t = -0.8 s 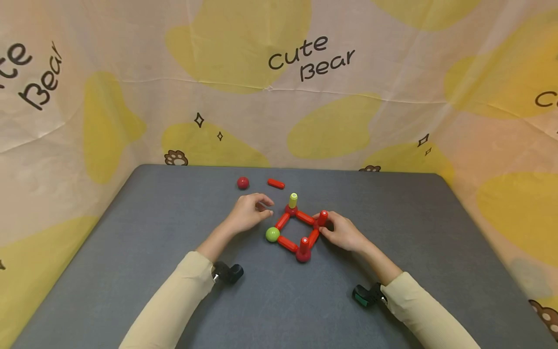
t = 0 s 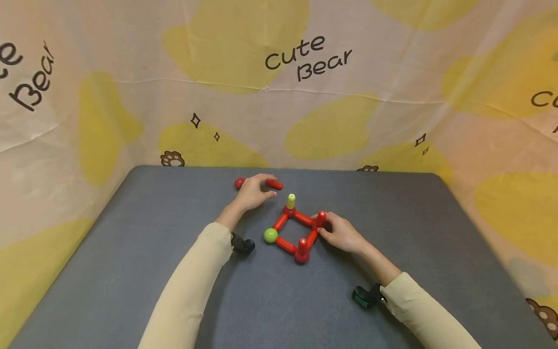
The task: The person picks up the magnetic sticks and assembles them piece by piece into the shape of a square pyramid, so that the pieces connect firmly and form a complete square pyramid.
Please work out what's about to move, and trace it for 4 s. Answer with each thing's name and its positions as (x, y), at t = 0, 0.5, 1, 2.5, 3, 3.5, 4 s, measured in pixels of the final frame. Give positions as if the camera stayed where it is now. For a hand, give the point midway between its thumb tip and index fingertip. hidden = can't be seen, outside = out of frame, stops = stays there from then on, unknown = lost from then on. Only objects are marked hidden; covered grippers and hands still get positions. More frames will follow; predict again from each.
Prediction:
red magnetic stick: (275, 184) (275, 186) (270, 194) (269, 207) (269, 222) (271, 224) (270, 228)
left hand: (273, 186) (274, 187) (269, 194) (269, 210) (268, 223) (269, 228) (268, 238)

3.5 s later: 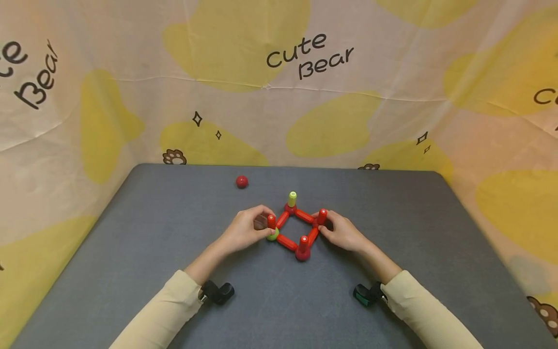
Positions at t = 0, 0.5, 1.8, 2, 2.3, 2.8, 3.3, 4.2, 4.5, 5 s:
red magnetic stick: (272, 222) (271, 226) (276, 233) (275, 232) (275, 232) (281, 231) (286, 227) stops
left hand: (271, 226) (270, 235) (272, 239) (270, 234) (272, 233) (279, 233) (284, 228) (285, 226) (284, 224) (273, 198)
right hand: (312, 223) (312, 219) (313, 209) (319, 211) (314, 228) (308, 233) (303, 229) (301, 228) (303, 223) (310, 200)

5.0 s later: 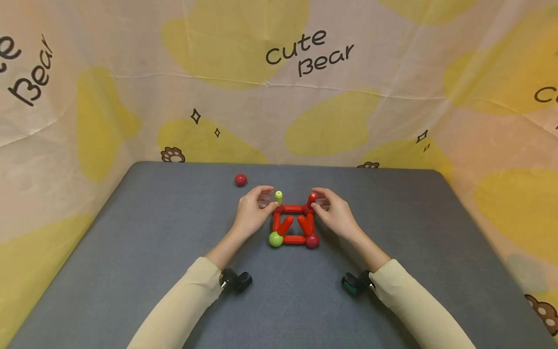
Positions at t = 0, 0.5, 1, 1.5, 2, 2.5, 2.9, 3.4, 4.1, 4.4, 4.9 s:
left hand: (272, 197) (277, 198) (281, 204) (283, 209) (283, 211) (283, 210) (283, 210) (284, 210) (284, 210) (281, 209) (255, 183)
right hand: (309, 198) (305, 200) (301, 205) (298, 210) (297, 211) (297, 211) (298, 209) (310, 206) (306, 212) stops

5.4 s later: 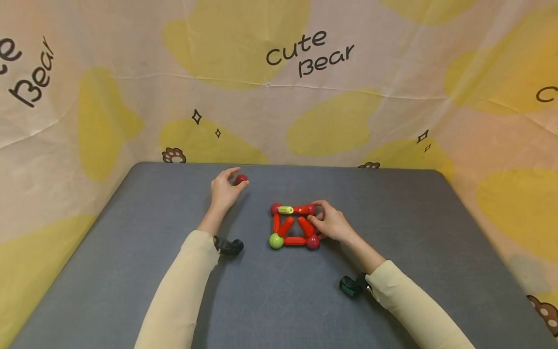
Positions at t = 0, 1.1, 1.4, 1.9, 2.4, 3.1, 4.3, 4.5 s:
red magnetic ball: (242, 180) (246, 184) (256, 187) (275, 192) (293, 205) (296, 212) stops
left hand: (240, 175) (245, 183) (254, 186) (273, 191) (292, 204) (295, 213) (284, 213) (274, 219)

